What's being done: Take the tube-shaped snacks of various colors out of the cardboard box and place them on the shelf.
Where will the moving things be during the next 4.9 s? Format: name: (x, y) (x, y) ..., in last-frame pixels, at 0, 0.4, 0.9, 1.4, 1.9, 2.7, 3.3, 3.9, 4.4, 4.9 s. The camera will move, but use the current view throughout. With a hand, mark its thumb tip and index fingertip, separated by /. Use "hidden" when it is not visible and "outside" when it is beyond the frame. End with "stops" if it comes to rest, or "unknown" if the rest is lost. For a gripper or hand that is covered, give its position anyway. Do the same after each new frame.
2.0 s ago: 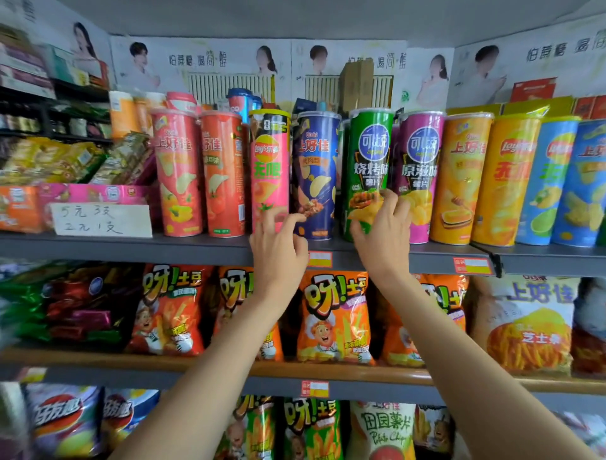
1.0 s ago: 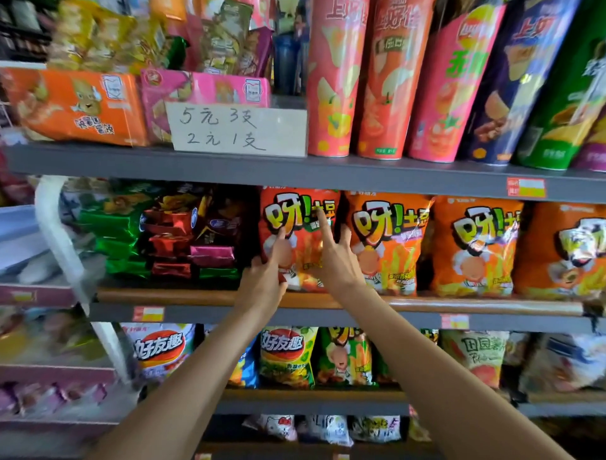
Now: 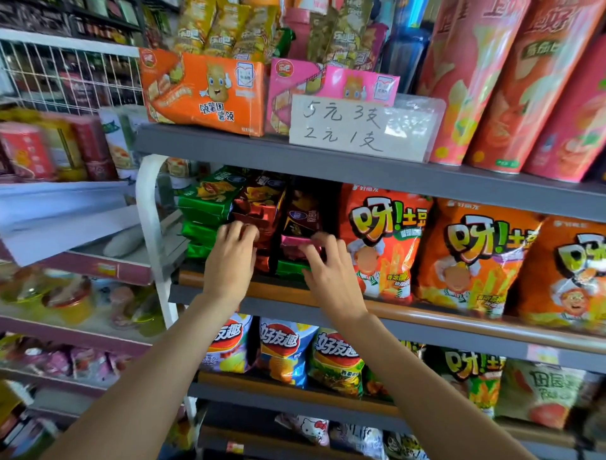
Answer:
left hand: (247, 253)/(249, 241) (256, 260)/(251, 246) (248, 258)/(250, 251) (204, 228)/(210, 211) (207, 222)/(211, 212) (274, 279)/(282, 266) (347, 296)/(361, 275) (425, 288)/(455, 254) (480, 294)/(521, 251) (474, 299)/(505, 250)
right hand: (316, 274)/(308, 249) (300, 290)/(309, 280) (299, 279)/(304, 282) (266, 232)/(262, 221) (273, 243)/(265, 229) (348, 275)/(337, 262) (406, 310)/(387, 279) (484, 296)/(475, 252) (555, 296)/(605, 250) (552, 278)/outside

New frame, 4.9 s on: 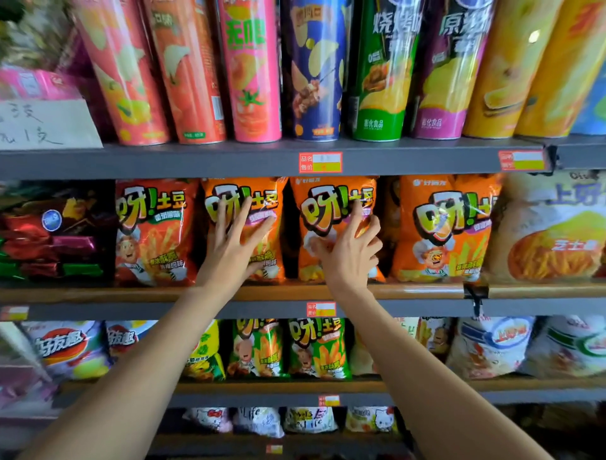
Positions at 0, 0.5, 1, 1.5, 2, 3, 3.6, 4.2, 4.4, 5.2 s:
orange potato stick bag: (445, 230) (442, 227) (432, 223) (432, 222) (433, 227) stops
left hand: (255, 268)/(267, 217) (362, 269)/(387, 220) (428, 266)/(434, 204) (421, 275)/(418, 223) (520, 266)/(556, 213) outside outside outside outside outside
right hand: (314, 235)/(360, 200) (417, 242)/(448, 207) (421, 248)/(472, 189) (432, 262)/(479, 200) (575, 232)/outside outside outside outside outside outside

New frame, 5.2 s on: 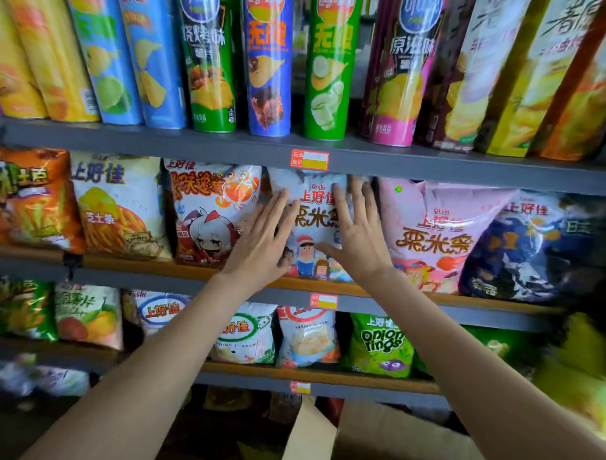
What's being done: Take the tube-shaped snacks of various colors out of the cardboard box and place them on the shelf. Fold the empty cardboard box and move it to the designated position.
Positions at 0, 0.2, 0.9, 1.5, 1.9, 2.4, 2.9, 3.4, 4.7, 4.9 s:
large cardboard box with red print: (388, 436) (388, 436) (388, 436) (388, 436) (388, 436) (388, 436) (388, 436) (388, 436) outside outside
pink corn stick bag: (436, 235) (436, 235) (415, 235) (416, 237) (421, 235) (434, 238) (434, 238) (434, 238) hidden hidden
left hand: (286, 255)/(293, 200) (316, 252)/(325, 204) (393, 258)/(406, 192) (390, 266)/(401, 203) (392, 269)/(413, 227) (277, 310)/(282, 256) (176, 301)/(171, 252) (251, 439)/(260, 393) outside outside
right hand: (314, 242)/(339, 184) (349, 235)/(354, 202) (424, 240)/(460, 178) (433, 253)/(467, 194) (457, 268)/(488, 235) (337, 282)/(326, 261) (228, 305)/(231, 253) (318, 406)/(331, 370) outside outside

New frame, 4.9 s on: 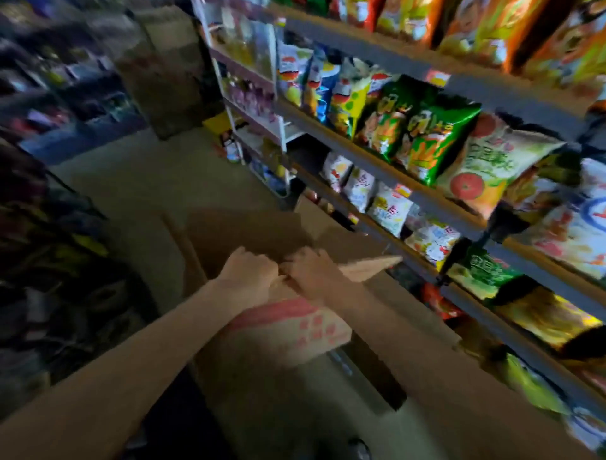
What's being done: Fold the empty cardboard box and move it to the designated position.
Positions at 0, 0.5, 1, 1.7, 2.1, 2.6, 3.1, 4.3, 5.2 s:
large cardboard box with red print: (270, 304) (180, 290) (230, 317) (209, 311) (198, 305) (202, 298) (144, 209) (63, 117) outside
small cardboard box with pink stripe: (322, 223) (322, 223) (322, 223) (284, 263) (275, 245) (187, 182) (113, 69) outside outside
cardboard box with blue and white label: (388, 341) (388, 341) (388, 341) (357, 335) (346, 324) (294, 261) (205, 159) (60, 24) outside
left hand: (284, 279)/(268, 285) (215, 273)/(219, 282) (284, 291)/(285, 295) (265, 294)/(266, 300) (246, 287)/(246, 295) (170, 231)/(168, 239) (104, 119)/(101, 122) outside outside
right hand: (288, 273)/(279, 264) (311, 278)/(309, 265) (310, 309)/(306, 294) (284, 308)/(287, 304) (279, 279)/(280, 278) (223, 185)/(227, 187) (142, 76)/(144, 75) outside outside

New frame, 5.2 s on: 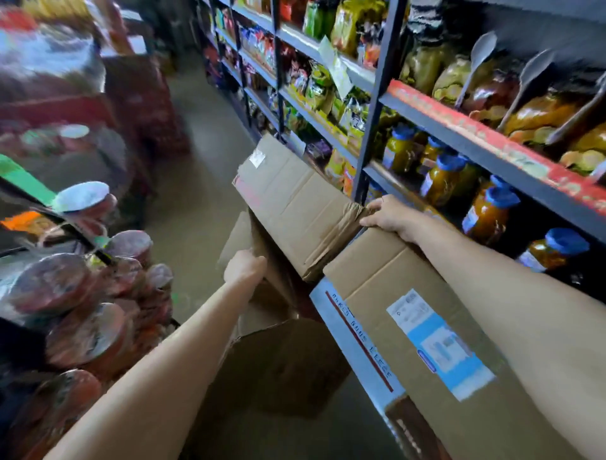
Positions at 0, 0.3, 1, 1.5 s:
large cardboard box with red print: (275, 351) (243, 234) (186, 120) (188, 143)
small cardboard box with pink stripe: (295, 204) (257, 138) (200, 78) (216, 127)
cardboard box with blue and white label: (426, 351) (350, 227) (245, 126) (236, 158)
left hand: (257, 263)/(259, 269) (236, 183)/(237, 191) (178, 101)/(178, 109) (193, 144)/(194, 149)
right hand: (356, 220)/(361, 210) (303, 148)/(307, 147) (223, 87)/(226, 88) (223, 136)/(224, 138)

